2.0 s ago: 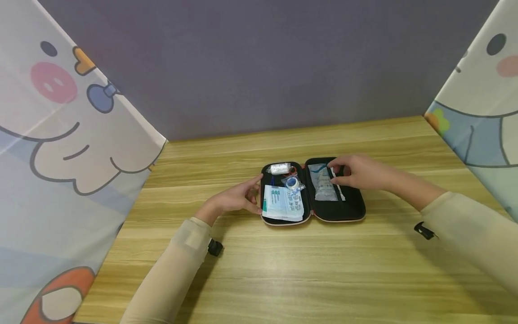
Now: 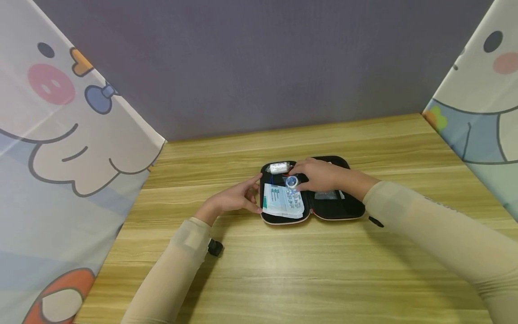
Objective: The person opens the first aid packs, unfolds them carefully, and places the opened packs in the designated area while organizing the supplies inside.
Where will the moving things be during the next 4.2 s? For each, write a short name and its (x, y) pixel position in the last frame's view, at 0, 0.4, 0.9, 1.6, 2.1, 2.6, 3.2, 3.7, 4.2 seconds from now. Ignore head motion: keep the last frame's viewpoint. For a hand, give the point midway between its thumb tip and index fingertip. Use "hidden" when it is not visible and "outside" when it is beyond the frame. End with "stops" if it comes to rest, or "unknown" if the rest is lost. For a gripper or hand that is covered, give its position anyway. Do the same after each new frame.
tape roll in clear wrapper: (291, 181) (291, 180) (297, 177) (339, 176) (356, 191) (350, 204) (336, 207) (333, 204) (333, 204)
right hand: (293, 184) (293, 184) (297, 178) (343, 179) (364, 196) (356, 214) (352, 219) (350, 207) (342, 187)

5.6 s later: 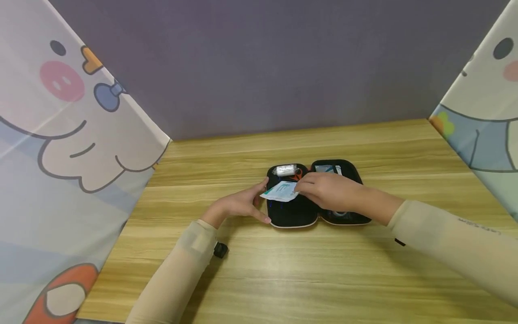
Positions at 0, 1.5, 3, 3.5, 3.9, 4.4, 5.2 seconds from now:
stack of white and teal wipe packets: (282, 191) (311, 174) (361, 183) (343, 184) (339, 184) stops
right hand: (300, 197) (330, 173) (380, 184) (357, 174) (354, 174) (351, 174) (346, 172)

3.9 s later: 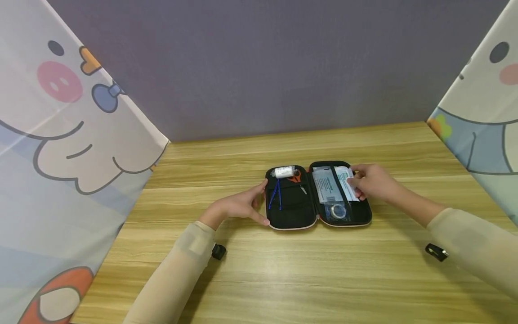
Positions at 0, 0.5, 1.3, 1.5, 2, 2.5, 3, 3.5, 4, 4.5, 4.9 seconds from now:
white wrapped gauze roll: (284, 172) (284, 172) (284, 172) (284, 172) (284, 172) (283, 172) (284, 173) (284, 172) (285, 171) (290, 169) (293, 183)
right hand: (353, 176) (350, 176) (345, 174) (342, 170) (309, 163) (289, 169) (287, 173) (287, 172) (288, 171) (293, 169) (297, 181)

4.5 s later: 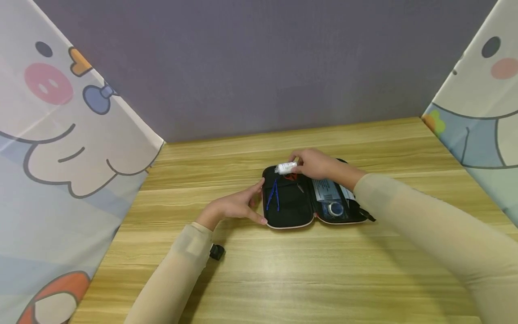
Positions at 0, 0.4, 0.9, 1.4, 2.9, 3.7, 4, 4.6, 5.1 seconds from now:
white wrapped gauze roll: (287, 167) (289, 181) (292, 190) (287, 195) (279, 188) stops
blue plastic tweezers: (274, 194) (274, 194) (274, 194) (274, 194) (274, 194) (267, 199) (268, 195) (283, 201) (279, 199)
right hand: (290, 167) (294, 180) (295, 189) (293, 199) (287, 186) (271, 202) (268, 198) (287, 204) (287, 200)

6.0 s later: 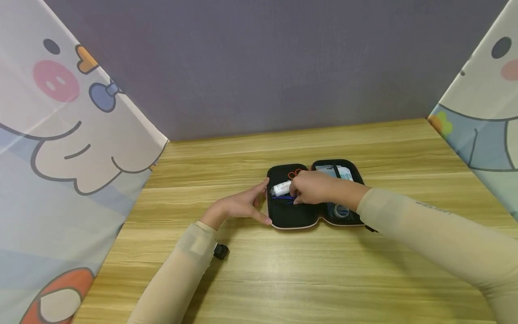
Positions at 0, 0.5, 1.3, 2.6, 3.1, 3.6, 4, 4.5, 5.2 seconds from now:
white wrapped gauze roll: (282, 188) (282, 188) (281, 190) (282, 187) (281, 187) (281, 186) (283, 184) (286, 181) (287, 178)
blue plastic tweezers: (284, 199) (286, 203) (292, 208) stops
right hand: (294, 204) (301, 202) (287, 191) (289, 187) (282, 190) (284, 185) (284, 185) (291, 185) (291, 181)

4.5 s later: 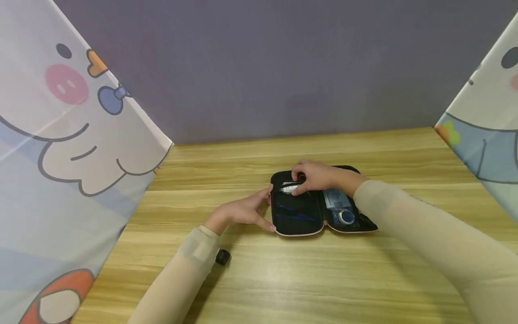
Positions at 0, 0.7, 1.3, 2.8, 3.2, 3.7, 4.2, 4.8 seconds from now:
white wrapped gauze roll: (290, 187) (291, 184) (292, 180) (296, 179) (296, 179) (296, 179) (296, 179) hidden
left hand: (274, 207) (275, 207) (276, 208) (276, 210) (276, 211) (278, 211) (275, 206) (293, 195)
right hand: (295, 191) (295, 187) (299, 185) (375, 196) (380, 203) (380, 204) (378, 201) (367, 197)

